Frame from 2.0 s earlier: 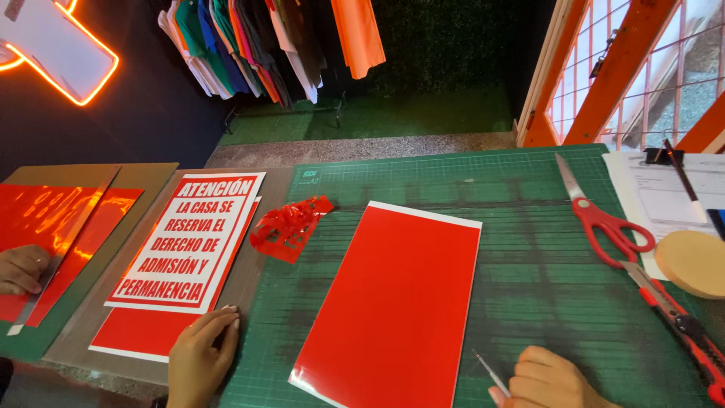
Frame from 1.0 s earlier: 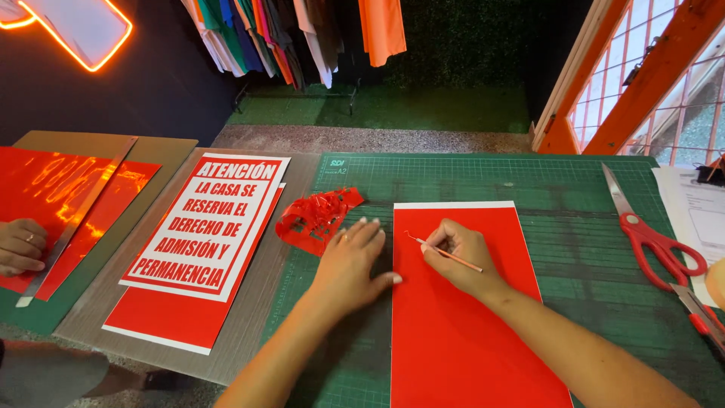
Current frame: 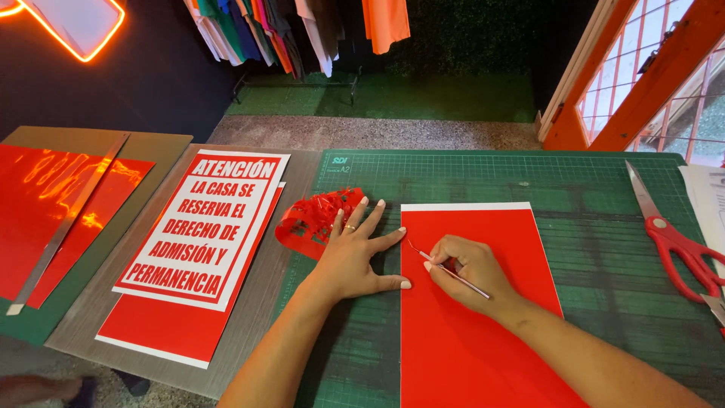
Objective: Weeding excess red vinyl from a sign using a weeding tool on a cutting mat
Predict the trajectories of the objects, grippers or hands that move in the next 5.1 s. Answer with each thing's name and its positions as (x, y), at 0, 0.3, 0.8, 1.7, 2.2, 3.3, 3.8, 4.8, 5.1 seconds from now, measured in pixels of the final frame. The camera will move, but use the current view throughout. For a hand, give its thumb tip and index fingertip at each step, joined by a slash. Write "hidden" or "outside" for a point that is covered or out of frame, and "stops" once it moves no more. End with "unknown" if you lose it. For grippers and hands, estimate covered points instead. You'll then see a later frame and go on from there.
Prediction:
metal weeding tool: (451, 273) (451, 273) (453, 273) (470, 265) (495, 264) (496, 280) (508, 237) (499, 242) (518, 253)
left hand: (407, 288)/(404, 235) (407, 288)/(403, 234) (407, 288)/(403, 233) (409, 284)/(403, 232) (407, 288)/(419, 265) (412, 296)/(433, 289) (404, 281)/(411, 252) (413, 272)/(420, 269) (412, 283)/(419, 276)
right hand: (428, 266)/(435, 266) (429, 265)/(436, 266) (427, 267)/(436, 265) (444, 261)/(454, 262) (461, 261)/(477, 265) (474, 299)/(478, 278) (479, 240)/(470, 236) (465, 253)/(458, 246) (488, 231)/(468, 225)

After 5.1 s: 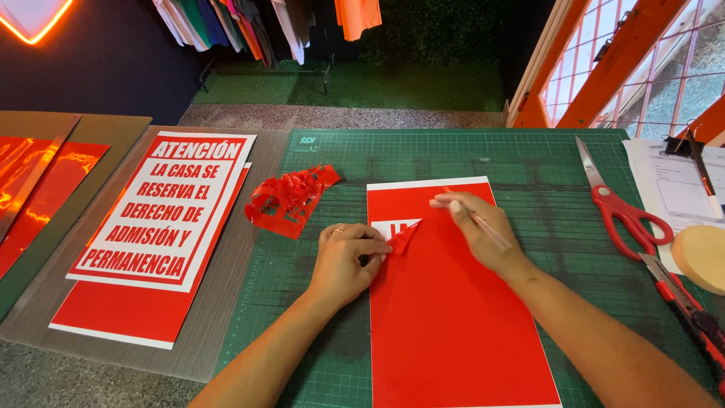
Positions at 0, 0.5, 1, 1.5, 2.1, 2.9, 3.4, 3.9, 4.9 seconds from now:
metal weeding tool: (480, 222) (454, 234) (454, 240) (454, 238) (510, 216) (479, 218) (490, 220) (502, 224) (514, 222)
left hand: (381, 256)/(389, 249) (377, 259)/(384, 241) (380, 258)/(374, 205) (429, 257)/(417, 225) (418, 247)/(418, 208) (414, 248)/(418, 215) (413, 251)/(418, 224) (410, 249)/(422, 232) (412, 249)/(423, 233)
right hand: (453, 203)/(434, 198) (432, 238)/(439, 233) (431, 238)/(442, 237) (431, 239)/(439, 234) (498, 195)/(466, 200) (462, 217)/(452, 212) (471, 219)/(462, 215) (482, 222)/(472, 219) (491, 217)/(484, 215)

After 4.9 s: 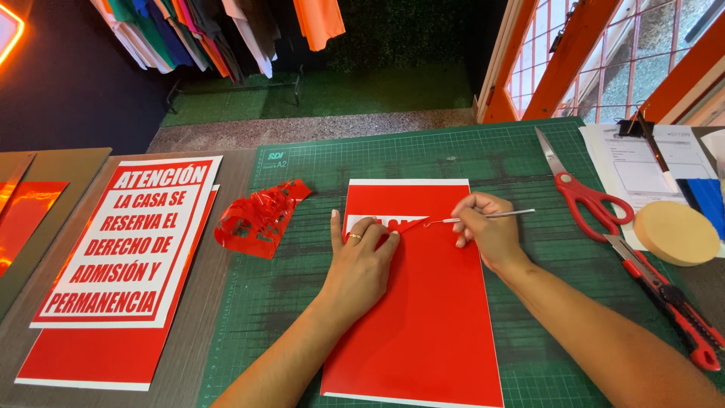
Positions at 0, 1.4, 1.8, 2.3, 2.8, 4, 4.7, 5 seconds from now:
metal weeding tool: (481, 218) (483, 215) (484, 224) (477, 246) (505, 227) (507, 224) (483, 263) (481, 273)
left hand: (385, 255)/(394, 238) (390, 252)/(395, 246) (390, 253)/(394, 248) (388, 253)/(392, 247) (386, 253)/(391, 238) (386, 255)/(390, 247) stops
right hand: (460, 214)/(452, 213) (461, 214)/(454, 213) (455, 222)/(457, 218) (452, 248)/(469, 248) (489, 211)/(472, 200) (483, 225)/(472, 223) (464, 262)/(475, 261) (466, 272)/(472, 267)

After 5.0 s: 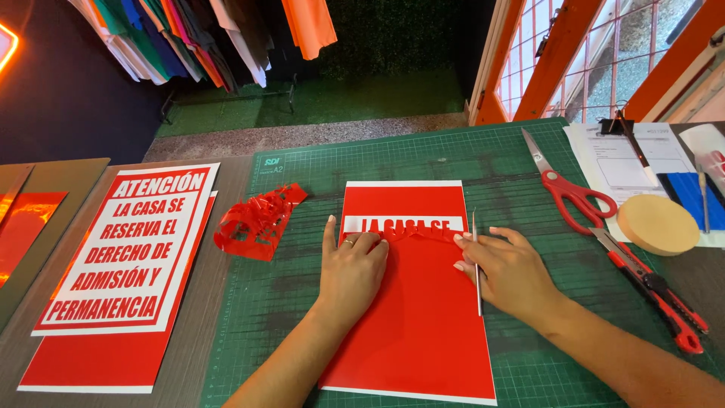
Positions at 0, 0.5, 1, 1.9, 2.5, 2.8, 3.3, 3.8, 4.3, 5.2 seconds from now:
metal weeding tool: (476, 265) (476, 268) (476, 272) (472, 272) (481, 275) (515, 254) (441, 173) (415, 177) stops
left hand: (381, 252)/(383, 247) (379, 253)/(381, 250) (376, 255)/(378, 241) (394, 258)/(406, 240) (443, 290)/(412, 240) (441, 288)/(411, 245) (439, 288)/(411, 242) (439, 290)/(414, 246) (439, 289)/(413, 245) (440, 290)/(415, 254)
right hand: (461, 265)/(466, 261) (460, 265)/(462, 258) (461, 268)/(459, 256) (464, 270)/(460, 260) (465, 278)/(457, 252) (498, 251)/(467, 242) (421, 185)/(416, 193) (403, 185)/(406, 186) (396, 190)/(403, 187) (401, 185)/(406, 182)

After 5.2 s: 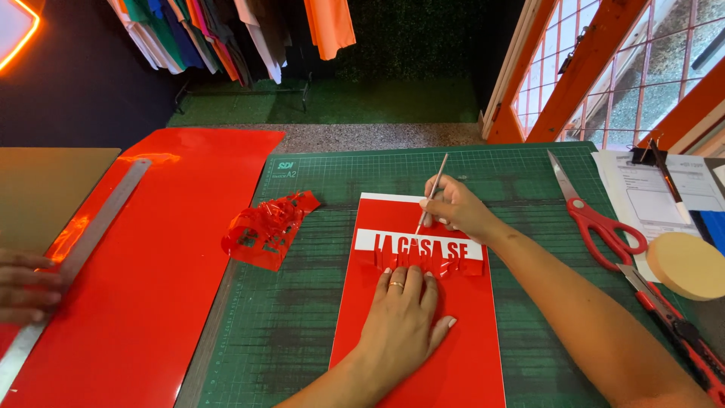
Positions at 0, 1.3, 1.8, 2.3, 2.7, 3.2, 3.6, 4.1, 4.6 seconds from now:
metal weeding tool: (431, 197) (446, 199) (439, 203) (437, 206) (437, 205) (436, 203) (433, 203) stops
left hand: (455, 318)/(430, 277) (487, 356)/(453, 277) (485, 356)/(452, 281) (483, 358)/(451, 283) (482, 362)/(449, 284) (480, 374)/(449, 288) (473, 377)/(446, 293) (475, 378)/(447, 293) (463, 386)/(450, 293)
right hand: (419, 202)/(425, 198) (438, 205)/(441, 199) (431, 215)/(435, 209) (427, 212)/(432, 207) (426, 210)/(433, 205) (425, 210)/(431, 205) (422, 213)/(427, 207) (421, 210)/(427, 205) (423, 205)/(427, 208)

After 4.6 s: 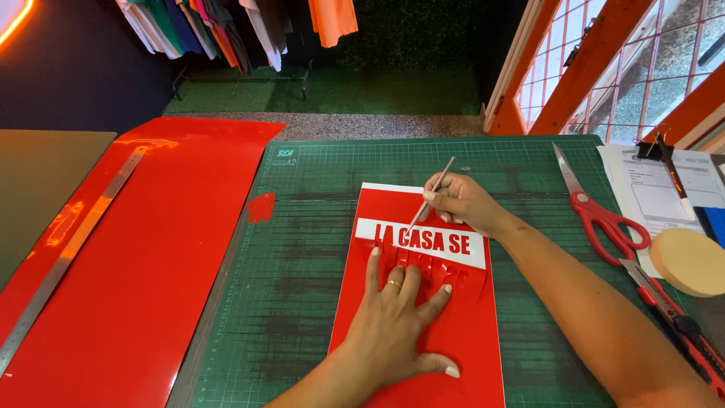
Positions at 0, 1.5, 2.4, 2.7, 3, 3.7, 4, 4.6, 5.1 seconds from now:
metal weeding tool: (431, 195) (426, 196) (439, 206) (439, 205) (437, 208) (479, 214) (479, 212) (481, 207) (487, 206)
left hand: (461, 378)/(450, 284) (450, 374)/(442, 294) (465, 383)/(443, 297) (465, 382)/(442, 302) (464, 382)/(442, 302) (468, 378)/(447, 292) stops
right hand: (424, 196)/(428, 199) (420, 196)/(424, 200) (431, 196)/(433, 206) (430, 194)/(433, 203) (430, 199)/(433, 207) (472, 209)/(473, 216) (473, 202)/(474, 209) (476, 197)/(475, 206) (482, 194)/(479, 205)

